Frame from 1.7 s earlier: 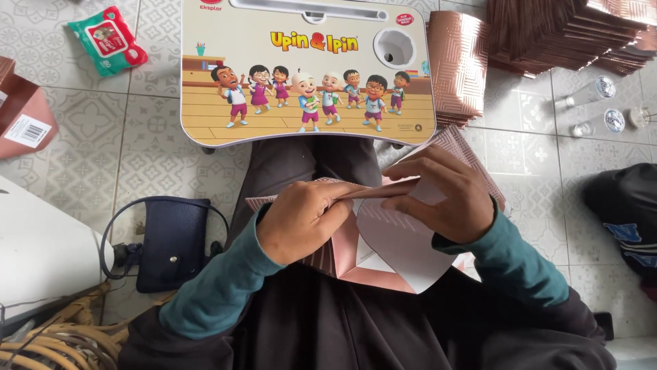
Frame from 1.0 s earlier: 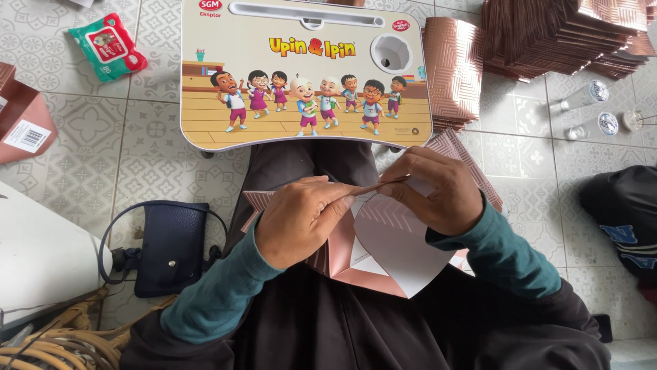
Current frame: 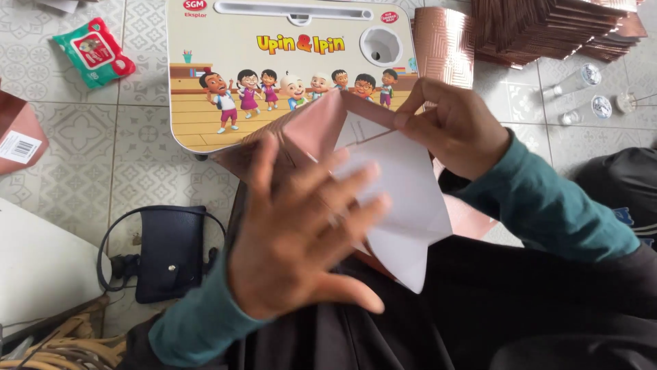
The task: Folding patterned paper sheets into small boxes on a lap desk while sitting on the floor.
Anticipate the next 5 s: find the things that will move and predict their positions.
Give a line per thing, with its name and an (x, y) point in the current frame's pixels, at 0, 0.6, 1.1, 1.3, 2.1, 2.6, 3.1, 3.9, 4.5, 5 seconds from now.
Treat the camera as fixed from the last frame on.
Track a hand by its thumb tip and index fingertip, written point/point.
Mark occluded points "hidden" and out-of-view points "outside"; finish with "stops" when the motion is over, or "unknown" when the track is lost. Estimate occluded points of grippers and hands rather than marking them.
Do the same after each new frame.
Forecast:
rose-gold patterned paper bag: (375, 175) (374, 171) (354, 172) (355, 174) (353, 171) (357, 166) (360, 164) (366, 167) (372, 141) (374, 146)
left hand: (388, 311)/(383, 200) (367, 215)/(354, 242) (356, 202)/(333, 231) (335, 187)/(364, 203) (342, 240)/(344, 177) (353, 224)/(329, 206) (353, 205)/(335, 216) (357, 188)/(354, 205) (390, 208)/(367, 185) (374, 188)/(362, 198)
right hand: (400, 122)/(410, 128) (431, 111)/(434, 97) (381, 239)/(365, 237) (409, 235)/(379, 224) (355, 234)/(363, 179) (361, 228)/(359, 195) (356, 214)/(361, 214) (377, 213)/(377, 196) (388, 189)/(398, 177) (383, 192)/(390, 187)

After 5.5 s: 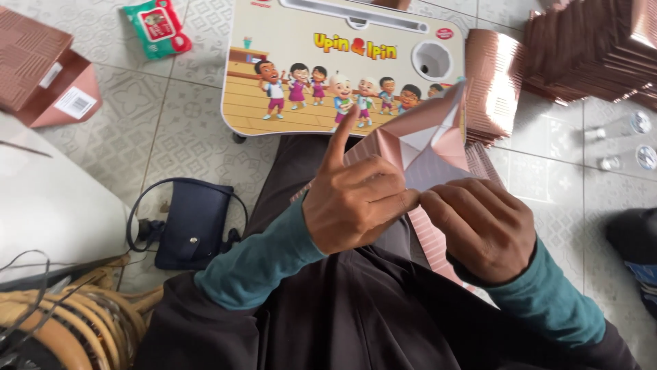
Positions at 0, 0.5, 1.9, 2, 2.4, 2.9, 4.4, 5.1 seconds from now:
rose-gold patterned paper bag: (406, 154) (399, 168) (392, 234) (393, 234) (392, 239) (384, 233) (352, 79) (353, 70)
left hand: (415, 194)/(413, 195) (398, 200)/(399, 210) (381, 198)/(397, 192) (384, 198)/(406, 182) (383, 194)/(395, 191) (374, 193)/(385, 190) (305, 119)/(315, 98) (306, 95)/(316, 94)
right hand: (452, 202)/(424, 198) (433, 218)/(435, 218) (422, 191)/(427, 184) (420, 190)/(427, 185) (405, 196)/(411, 183) (426, 178)/(425, 183) (388, 120)/(390, 97) (387, 118)/(388, 97)

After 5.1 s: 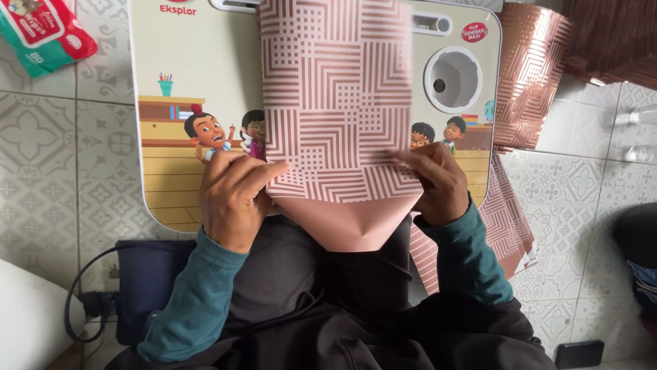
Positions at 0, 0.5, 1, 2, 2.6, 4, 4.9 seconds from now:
rose-gold patterned paper bag: (339, 118) (344, 120) (342, 124) (341, 121) (341, 119) (344, 122) (337, 140)
left hand: (271, 166)/(286, 167) (277, 160)/(283, 168) (294, 168)/(294, 170) (291, 160)/(285, 175) (293, 158)/(298, 145) (291, 183)/(277, 183) (291, 209)/(301, 205)
right hand: (388, 176)/(391, 153) (392, 171)/(391, 160) (384, 164)/(380, 171) (398, 159)/(399, 146) (402, 156)/(411, 157) (405, 171)/(422, 167) (408, 178)/(399, 171)

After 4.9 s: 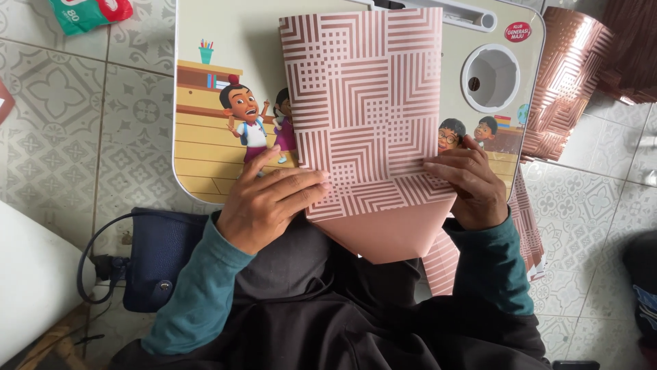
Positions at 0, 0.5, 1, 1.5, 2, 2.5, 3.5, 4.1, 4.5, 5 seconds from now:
rose-gold patterned paper bag: (368, 128) (375, 118) (376, 117) (377, 111) (376, 112) (365, 114) (360, 111) stops
left hand: (314, 193)/(325, 190) (321, 187)/(319, 175) (325, 145)/(307, 128) (356, 205)/(330, 150) (354, 199)/(328, 150) (314, 195)/(297, 153) (313, 204)/(291, 138) (308, 204)/(308, 153) (314, 203)/(301, 164) (304, 187)/(301, 159)
right hand: (434, 174)/(425, 166) (418, 186)/(414, 173) (437, 148)/(438, 158) (396, 189)/(406, 151) (393, 193)/(400, 152) (335, 178)/(334, 141) (318, 171)/(305, 144) (288, 211)/(286, 172) (303, 213)/(300, 174) (410, 179)/(408, 157)

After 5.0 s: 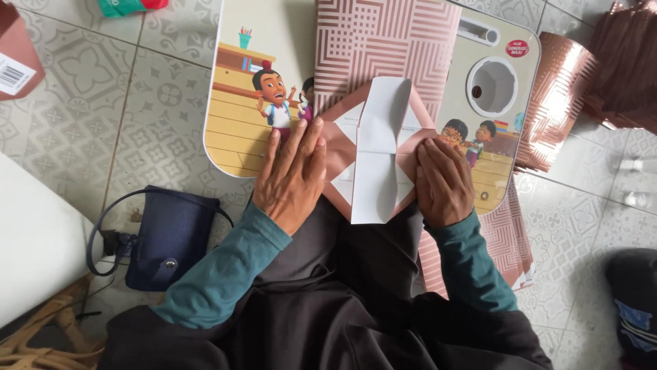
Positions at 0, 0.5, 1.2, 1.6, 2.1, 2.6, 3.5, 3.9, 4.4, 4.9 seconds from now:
left hand: (325, 165)/(324, 139) (330, 170)/(338, 139) (347, 174)/(354, 148) (340, 135)/(340, 95) (337, 120)/(344, 116) (352, 170)/(355, 135) (333, 184)/(323, 150) (324, 171)/(322, 149) stops
right hand: (419, 168)/(419, 146) (378, 186)/(387, 148) (413, 146)/(409, 129) (418, 126)/(421, 90) (428, 136)/(413, 123) (423, 152)/(401, 138) (332, 177)/(333, 136) (342, 161)/(337, 143) (341, 166)/(334, 145) (334, 173)/(337, 146)

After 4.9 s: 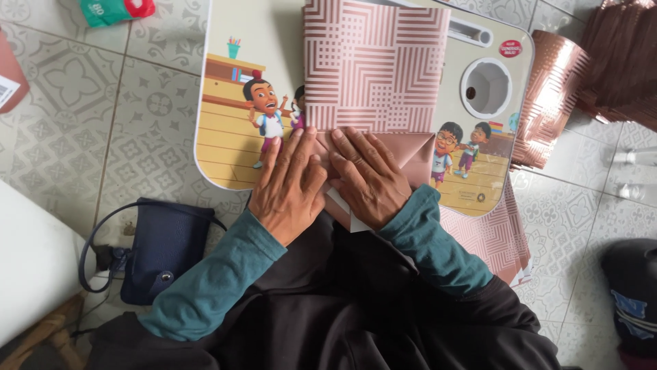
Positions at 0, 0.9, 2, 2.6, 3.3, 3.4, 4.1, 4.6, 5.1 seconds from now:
left hand: (319, 178)/(317, 160) (329, 186)/(346, 163) (345, 171)/(334, 156) (350, 147)/(378, 141) (355, 158)/(380, 145) (355, 158)/(380, 147) (357, 152)/(401, 138) (358, 150)/(405, 136) (360, 143)/(392, 141)
right hand: (329, 180)/(332, 153) (393, 184)/(391, 153) (395, 168)/(412, 163) (324, 211)/(325, 192) (431, 205)/(420, 183) (430, 203)/(422, 182) (422, 197)/(425, 175) (393, 166)/(403, 145) (416, 199)/(417, 172)

